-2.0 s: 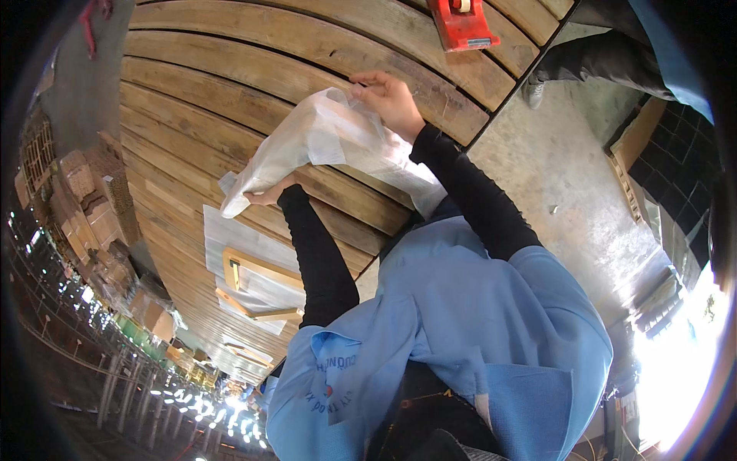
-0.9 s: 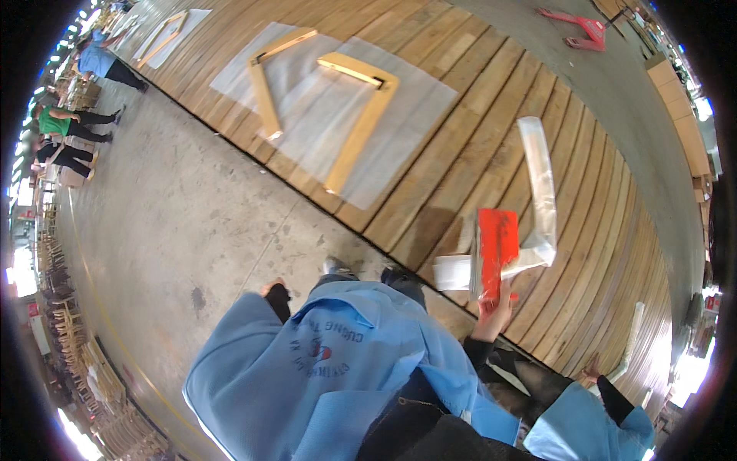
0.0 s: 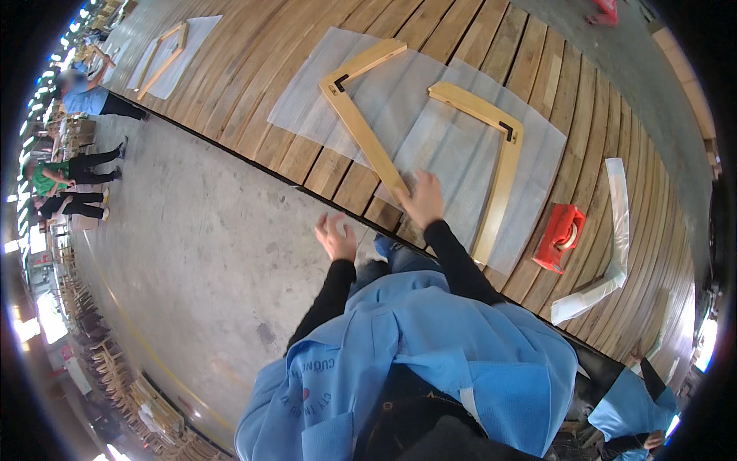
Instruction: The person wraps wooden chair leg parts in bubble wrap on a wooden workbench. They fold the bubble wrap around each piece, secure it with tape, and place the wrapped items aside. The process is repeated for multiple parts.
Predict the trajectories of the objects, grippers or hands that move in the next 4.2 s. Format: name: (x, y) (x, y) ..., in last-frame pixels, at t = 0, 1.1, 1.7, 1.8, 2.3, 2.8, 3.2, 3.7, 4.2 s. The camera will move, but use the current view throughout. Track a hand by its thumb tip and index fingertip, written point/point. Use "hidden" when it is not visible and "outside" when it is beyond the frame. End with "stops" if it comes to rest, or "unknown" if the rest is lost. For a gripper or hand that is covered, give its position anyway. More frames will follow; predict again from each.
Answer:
L-shaped wooden chair leg: (346, 108) outside (434, 12) (439, 6) (396, 4) stops
L-shaped wooden chair leg: (510, 150) (510, 150) (510, 150) (510, 150) (510, 153) (507, 144) (521, 202) (476, 209) (471, 192)
white foam wrap sheet: (346, 101) (346, 101) (346, 101) (346, 101) (354, 93) (350, 88) (385, 151) (399, 133) (391, 147)
left hand: (341, 225)/(337, 216) outside (369, 147)/(368, 122) (378, 155)/(383, 132) (360, 160)/(373, 139) (329, 94)/(338, 99) (418, 191)/(423, 175) (433, 154)/(447, 126) (363, 223)/(381, 193)
right hand: (401, 192)/(417, 177) (428, 46)/(436, 45) (482, 67)/(491, 64) (498, 70)/(512, 69) (488, 214)/(511, 222) (504, 209)/(500, 226) (499, 253)/(485, 254) (432, 272)/(433, 275) (424, 242)/(429, 247)

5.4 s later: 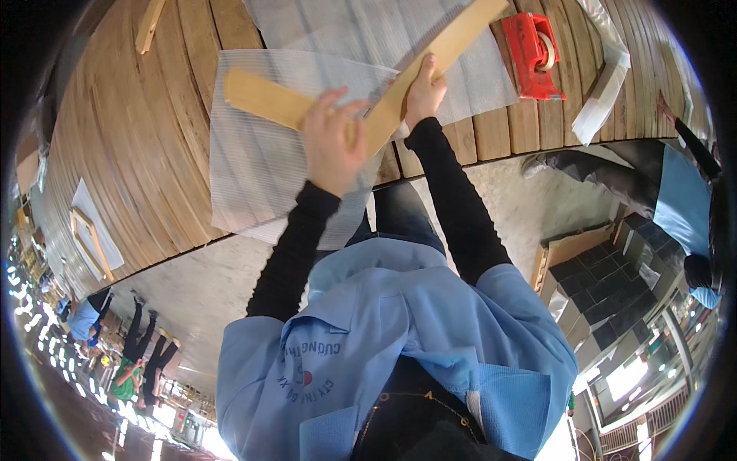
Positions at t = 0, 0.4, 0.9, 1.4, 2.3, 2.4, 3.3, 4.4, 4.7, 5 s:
L-shaped wooden chair leg: (391, 106) (387, 98) (381, 110) (386, 101) (402, 75) (403, 75) (411, 96) (395, 72) (363, 77) (349, 86)
white foam wrap sheet: (288, 150) (302, 147) (299, 143) (301, 146) (313, 131) (313, 132) (323, 154) (326, 154) (303, 156) (288, 161)
left hand: (366, 116)/(365, 91) (346, 70)/(348, 59) (346, 81)/(347, 68) (354, 70)/(350, 60) (358, 58)/(351, 47) (360, 56)/(353, 45) (326, 156)/(328, 141) (326, 140)/(327, 104) (297, 160)/(297, 124) (281, 167)/(282, 132)
right hand: (432, 56)/(420, 63) (408, 52)/(428, 60) (374, 83)/(377, 76) (408, 45)/(446, 44) (403, 14)/(428, 15) (401, 15)/(428, 14) (401, 142)/(384, 130) (404, 131)/(412, 111) (384, 72)/(398, 43) (369, 76)/(393, 59)

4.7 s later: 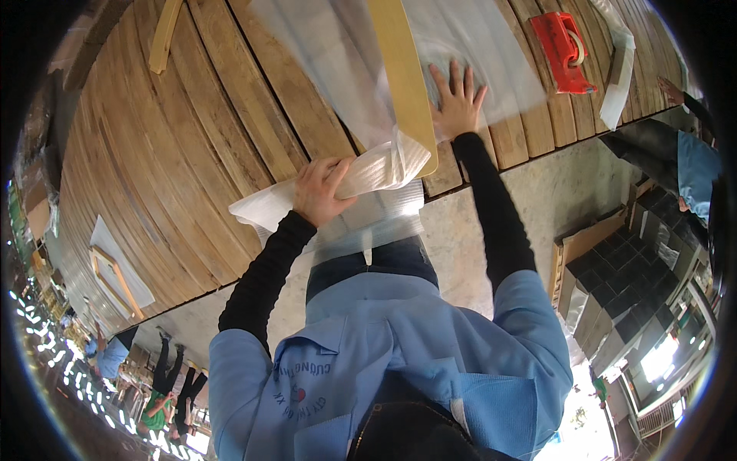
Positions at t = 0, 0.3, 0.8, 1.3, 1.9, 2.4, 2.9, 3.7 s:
L-shaped wooden chair leg: (412, 109) (400, 119) (411, 107) (396, 87) (396, 121) (399, 121) (385, 105) (385, 101)
white foam wrap sheet: (357, 190) (342, 195) (341, 194) (335, 196) (319, 196) (339, 191) (336, 193) (319, 190)
white foam wrap sheet: (426, 58) (430, 70) (435, 81) (430, 88) (435, 62) (433, 65) (428, 74) (421, 47)
left hand: (351, 194)/(351, 159) (334, 202)/(336, 167) (353, 186)/(359, 153) (343, 170)/(345, 138) (346, 176)/(349, 143) (353, 181)/(344, 147) (388, 168)/(366, 124) (420, 174)/(408, 138)
right hand: (423, 101)/(434, 71) (409, 105)/(430, 87) (431, 142)/(442, 133) (344, 117)/(354, 116) (349, 100)/(311, 87) (345, 116)/(339, 112) (431, 138)/(406, 132) (390, 66)/(383, 40)

